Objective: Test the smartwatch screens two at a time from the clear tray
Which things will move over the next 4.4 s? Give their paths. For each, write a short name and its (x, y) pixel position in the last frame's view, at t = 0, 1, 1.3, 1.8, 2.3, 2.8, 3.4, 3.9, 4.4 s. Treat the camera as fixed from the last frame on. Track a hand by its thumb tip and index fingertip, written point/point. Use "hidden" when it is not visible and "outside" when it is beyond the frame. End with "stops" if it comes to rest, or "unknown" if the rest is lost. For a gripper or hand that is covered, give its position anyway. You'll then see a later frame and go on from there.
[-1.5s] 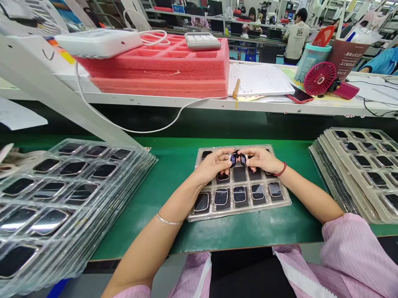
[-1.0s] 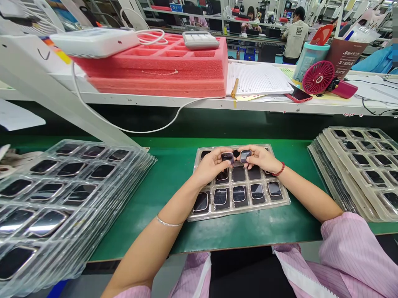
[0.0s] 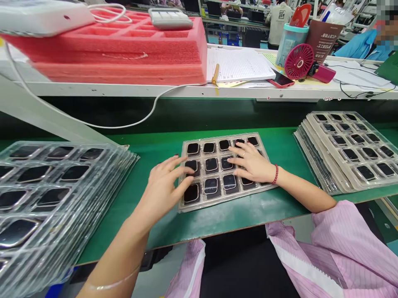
square black-screen smartwatch: (191, 193) (218, 140) (215, 139) (217, 144) (216, 147) stops
square black-screen smartwatch: hidden (233, 135) (232, 138) (231, 141) (234, 144) stops
left hand: (193, 175)/(194, 174) (219, 140)/(221, 132) (214, 139)/(217, 131) (219, 146)/(220, 138) (220, 145)/(221, 143) (221, 149)/(221, 143) (221, 149)/(221, 144) (222, 148)/(222, 145) (219, 150)/(219, 143)
right hand: (234, 170)/(230, 162) (233, 136)/(229, 130) (236, 139)/(227, 131) (231, 144)/(227, 136) (232, 143)/(227, 141) (231, 147)/(226, 142) (230, 148)/(226, 144) (230, 144)/(226, 145) (232, 148)/(226, 144)

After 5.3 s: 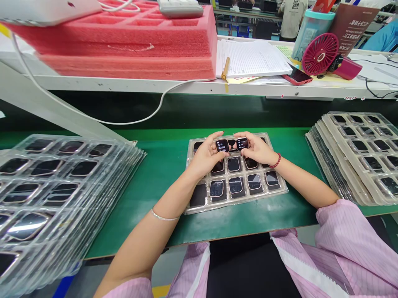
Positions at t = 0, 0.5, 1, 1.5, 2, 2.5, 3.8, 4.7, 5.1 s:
left hand: (229, 150)/(226, 135) (228, 153)/(227, 138) (228, 150)/(229, 145) (228, 151)/(230, 145) (228, 153)/(228, 142) (227, 153)/(227, 140) (223, 156)/(227, 138) stops

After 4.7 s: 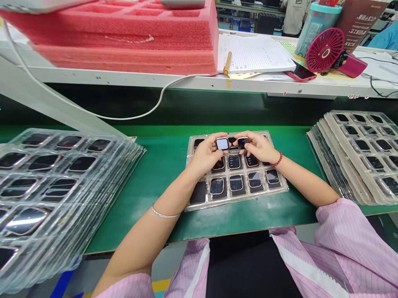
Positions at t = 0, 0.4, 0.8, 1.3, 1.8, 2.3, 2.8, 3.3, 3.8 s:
left hand: (223, 154)/(227, 136) (223, 154)/(228, 136) (227, 150)/(228, 136) (229, 151)/(228, 135) (229, 143)/(229, 142) (230, 147)/(231, 136) (229, 149)/(230, 139) (230, 147)/(228, 144) (229, 152)/(228, 140)

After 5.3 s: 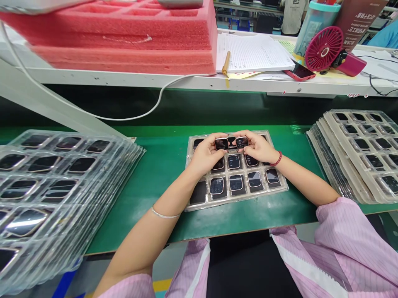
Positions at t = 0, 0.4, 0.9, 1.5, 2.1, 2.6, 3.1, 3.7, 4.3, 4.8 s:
square black-screen smartwatch: (221, 144) (220, 138) (218, 135) (225, 143) (225, 145) (224, 147) (225, 145) (224, 144) hidden (209, 134)
left hand: (227, 152)/(227, 137) (227, 146)/(224, 130) (220, 138)/(224, 133) (229, 149)/(229, 131) (230, 150)/(231, 137) (229, 146)/(230, 140) (229, 151)/(231, 138) (230, 153)/(228, 133) unknown
right hand: (241, 151)/(232, 137) (242, 144)/(237, 129) (248, 133)/(241, 128) (241, 147)/(237, 137) (241, 147)/(238, 138) (241, 144)/(237, 140) (241, 147)/(236, 139) (242, 151)/(237, 139) (245, 139)/(239, 135) unknown

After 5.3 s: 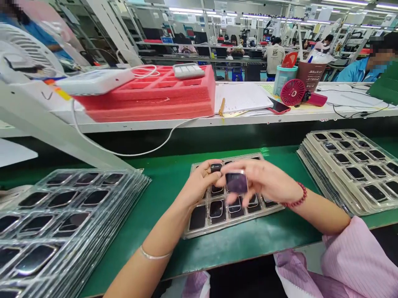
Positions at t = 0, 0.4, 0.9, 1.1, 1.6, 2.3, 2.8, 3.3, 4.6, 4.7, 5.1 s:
square black-screen smartwatch: (216, 168) (218, 176) (217, 175) (217, 174) (216, 173) (216, 172) (220, 171) (222, 175) (217, 173) (216, 173) (196, 216)
square black-screen smartwatch: (236, 182) (239, 172) (238, 169) (237, 168) (236, 166) (233, 168) (229, 168) (228, 171) (231, 171) (230, 171) (261, 176)
right hand: (243, 176)/(223, 175) (238, 171)/(232, 163) unknown

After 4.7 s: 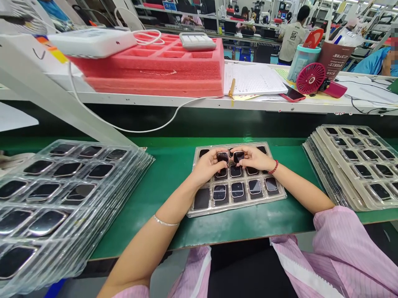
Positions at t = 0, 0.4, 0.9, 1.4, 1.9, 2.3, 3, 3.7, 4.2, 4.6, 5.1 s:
square black-screen smartwatch: (222, 157) (201, 197) stops
square black-screen smartwatch: (238, 156) (267, 165) (267, 169) (267, 169) (267, 169) hidden hidden hidden hidden hidden hidden
square black-screen smartwatch: (220, 193) (220, 193) (220, 193) (224, 157) (225, 151) (227, 154) (225, 158) (226, 159) (226, 159) (228, 161) (226, 158)
square black-screen smartwatch: (237, 190) (237, 190) (237, 190) (240, 194) (241, 149) (241, 152) (245, 157) stops
left hand: (230, 162)/(228, 151) (204, 189)/(204, 190) (222, 199)/(219, 196) (229, 157)/(228, 153) (224, 151)/(226, 140) (228, 155)/(231, 147) (228, 154)/(231, 152) (231, 160)/(231, 153) (232, 160)/(232, 153) (233, 159)/(234, 155) (228, 161)/(231, 152)
right hand: (237, 163)/(231, 154) (264, 159)/(263, 160) (238, 192)/(239, 180) (238, 202)/(241, 195) (242, 149)/(237, 142) (241, 153)/(237, 146) (241, 155)/(238, 154) (238, 160)/(236, 155) (238, 160)/(236, 156) (239, 156)/(236, 157) (242, 161)/(236, 156)

